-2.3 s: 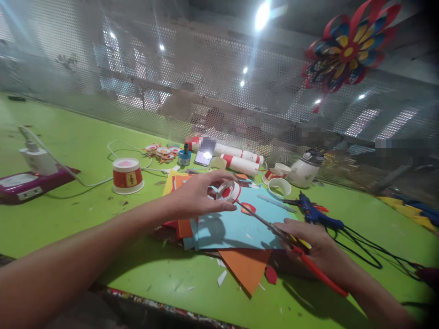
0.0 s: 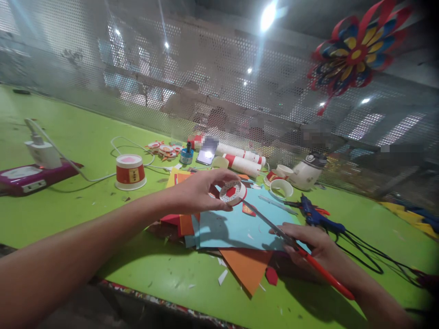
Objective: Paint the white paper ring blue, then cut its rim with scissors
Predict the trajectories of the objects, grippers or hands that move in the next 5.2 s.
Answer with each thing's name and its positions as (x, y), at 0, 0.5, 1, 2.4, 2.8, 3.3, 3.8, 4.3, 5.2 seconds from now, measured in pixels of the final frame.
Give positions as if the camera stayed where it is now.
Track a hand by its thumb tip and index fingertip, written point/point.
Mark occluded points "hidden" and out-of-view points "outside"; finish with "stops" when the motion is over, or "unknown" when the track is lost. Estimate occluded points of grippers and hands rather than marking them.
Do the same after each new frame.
left hand: (232, 209)/(240, 184) (234, 209)/(239, 187) (233, 210)/(236, 187) (237, 211)/(241, 187) (237, 211)/(242, 186) (237, 212)/(241, 186) (237, 206)/(239, 180) (245, 208)/(240, 180) (248, 212)/(238, 185)
right hand: (285, 244)/(271, 241) (284, 244)/(271, 240) (285, 245)/(273, 244) (284, 246)/(272, 245) (284, 247)/(273, 246) (284, 247)/(272, 245) (286, 245)/(271, 238) (278, 245)/(265, 235) (276, 247)/(268, 239)

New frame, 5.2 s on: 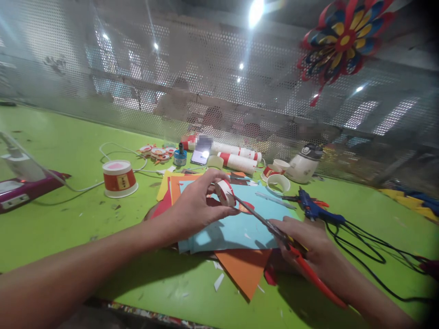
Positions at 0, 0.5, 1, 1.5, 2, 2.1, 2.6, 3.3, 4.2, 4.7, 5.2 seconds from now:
large scissors with red and yellow handles: (283, 238) (284, 238) (284, 238) (283, 238) (282, 235) (282, 235) (282, 239) (285, 235) (287, 233) (294, 248) (293, 254)
left hand: (240, 212)/(229, 185) (235, 210)/(229, 185) (237, 208)/(227, 183) (238, 205)/(230, 181) (238, 206)/(230, 181) (238, 207)/(230, 182) (233, 202)/(229, 180) (233, 200)/(230, 176) (236, 199)/(229, 176) (225, 188)/(242, 190) (226, 200)/(239, 206)
right hand: (273, 246)/(265, 238) (280, 243)/(263, 227) (278, 242)/(264, 232) (275, 244)/(265, 238) (277, 242)/(265, 233) (279, 241)/(265, 234) (273, 242)/(270, 252) (277, 237)/(265, 228) (283, 237)/(266, 228) (286, 268)/(283, 270) (314, 288)/(278, 269)

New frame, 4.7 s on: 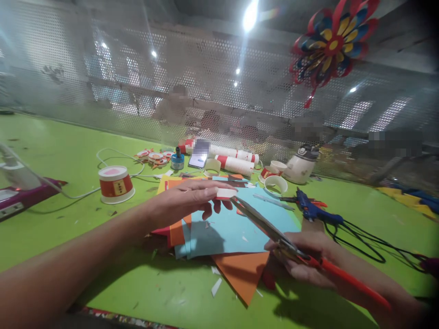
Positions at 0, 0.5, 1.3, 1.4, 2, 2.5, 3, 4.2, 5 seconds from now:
white paper ring with red trim: (225, 195) (224, 205) (222, 209) (222, 209) (223, 206) (222, 207) (220, 206) (214, 188) (212, 192)
large scissors with red and yellow handles: (292, 250) (290, 256) (291, 256) (291, 256) (289, 252) (287, 253) hidden (284, 245) (273, 243)
left hand: (219, 191)/(237, 193) (221, 203)/(235, 209) (222, 204)/(232, 213) (222, 204)/(233, 213) (220, 201)/(232, 210) (222, 201)/(232, 210) (220, 199)/(231, 210) (224, 200)/(216, 181) (218, 203)/(214, 183)
right hand: (283, 271)/(282, 273) (311, 291)/(276, 272) (309, 278)/(281, 273) (308, 280)/(283, 273) (300, 285)/(280, 280) (295, 284)/(283, 289) unknown

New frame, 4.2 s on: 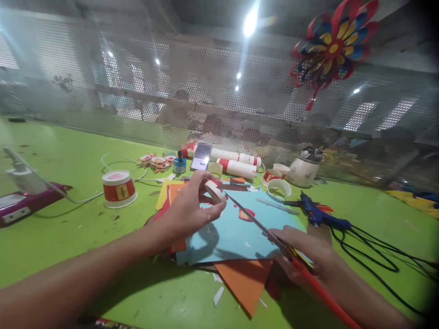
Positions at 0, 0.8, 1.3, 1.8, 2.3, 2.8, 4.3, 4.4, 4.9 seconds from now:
white paper ring with red trim: (215, 192) (213, 196) (215, 199) stops
large scissors with red and yellow handles: (288, 251) (277, 249) (276, 250) (279, 249) (280, 249) (279, 248) (277, 250) (276, 247) (275, 247)
left hand: (225, 204)/(217, 185) (219, 207)/(215, 187) (220, 210)/(223, 177) (223, 213)/(225, 178) (223, 214)/(225, 177) (221, 213)/(225, 177) (216, 214)/(222, 177) stops
right hand: (279, 258)/(273, 267) (278, 254)/(262, 240) (286, 257)/(262, 236) (284, 251)/(269, 233) (286, 253)/(271, 236) (283, 253)/(268, 236) (284, 250)/(272, 247) (283, 250)/(269, 241) (282, 253)/(267, 242)

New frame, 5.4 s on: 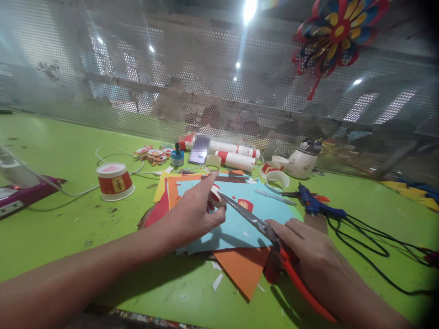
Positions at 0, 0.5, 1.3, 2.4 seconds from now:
white paper ring with red trim: (215, 196) (215, 193) (218, 200) (233, 225)
large scissors with red and yellow handles: (272, 236) (271, 233) (290, 220) (271, 206)
left hand: (220, 207)/(226, 183) (217, 206)/(221, 175) (225, 211)/(229, 193) (234, 244)/(237, 222)
right hand: (280, 241)/(265, 230) (285, 241)/(264, 226) (284, 227)/(274, 211) (251, 226)/(248, 207)

